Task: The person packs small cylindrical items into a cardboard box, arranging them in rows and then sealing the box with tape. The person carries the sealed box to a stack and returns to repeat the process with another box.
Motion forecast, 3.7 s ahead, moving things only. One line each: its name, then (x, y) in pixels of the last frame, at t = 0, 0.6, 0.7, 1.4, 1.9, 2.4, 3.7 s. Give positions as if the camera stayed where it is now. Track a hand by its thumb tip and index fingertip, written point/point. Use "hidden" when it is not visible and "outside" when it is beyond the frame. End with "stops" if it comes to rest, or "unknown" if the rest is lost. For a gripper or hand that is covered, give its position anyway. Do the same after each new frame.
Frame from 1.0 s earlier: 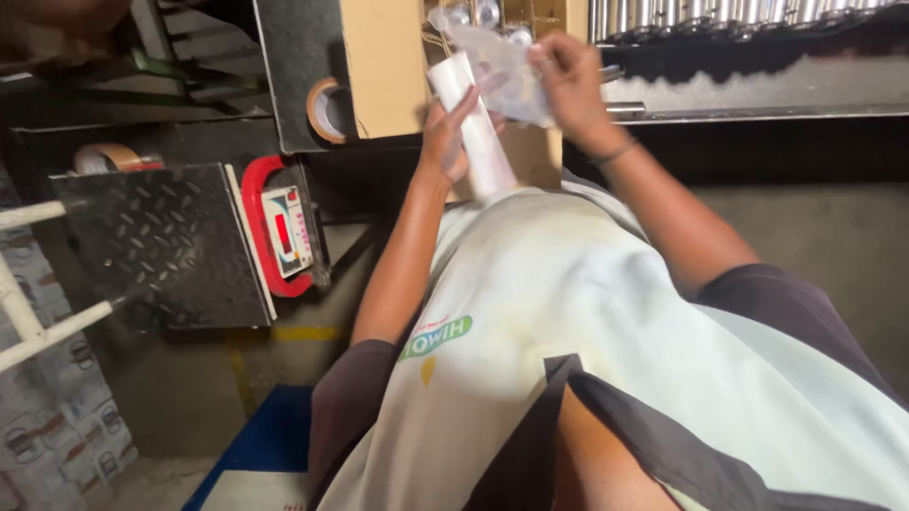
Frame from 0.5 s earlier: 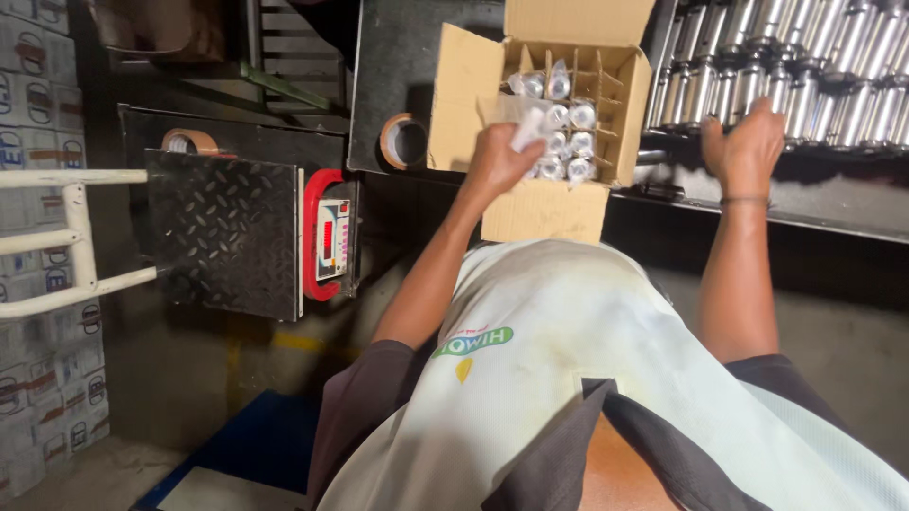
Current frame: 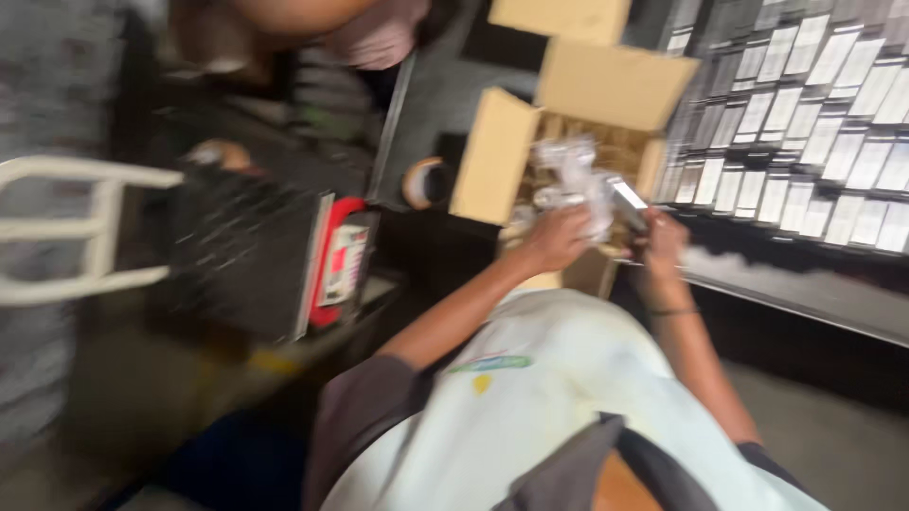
folded bundle of plastic bags: (558, 213) (572, 238) (552, 236) (503, 245) (481, 239) (503, 242) hidden
clear plastic bag: (574, 177) (537, 214) (535, 184) (538, 248) (549, 176) (556, 154) hidden
shiny steel cylinder: (629, 203) (603, 210) (602, 200) (544, 235) (560, 184) (561, 157) hidden
left hand: (593, 226)/(589, 217) (570, 239)/(581, 221) (559, 241)/(574, 218) (523, 220)/(529, 221) (493, 194)/(498, 200) (519, 215)/(523, 202) (602, 223)/(602, 225)
right hand: (659, 206)/(640, 209) (608, 220)/(609, 204) (606, 214)/(608, 202) (549, 238)/(529, 224) (538, 178)/(549, 146) (538, 184)/(565, 153) (610, 240)/(617, 218)

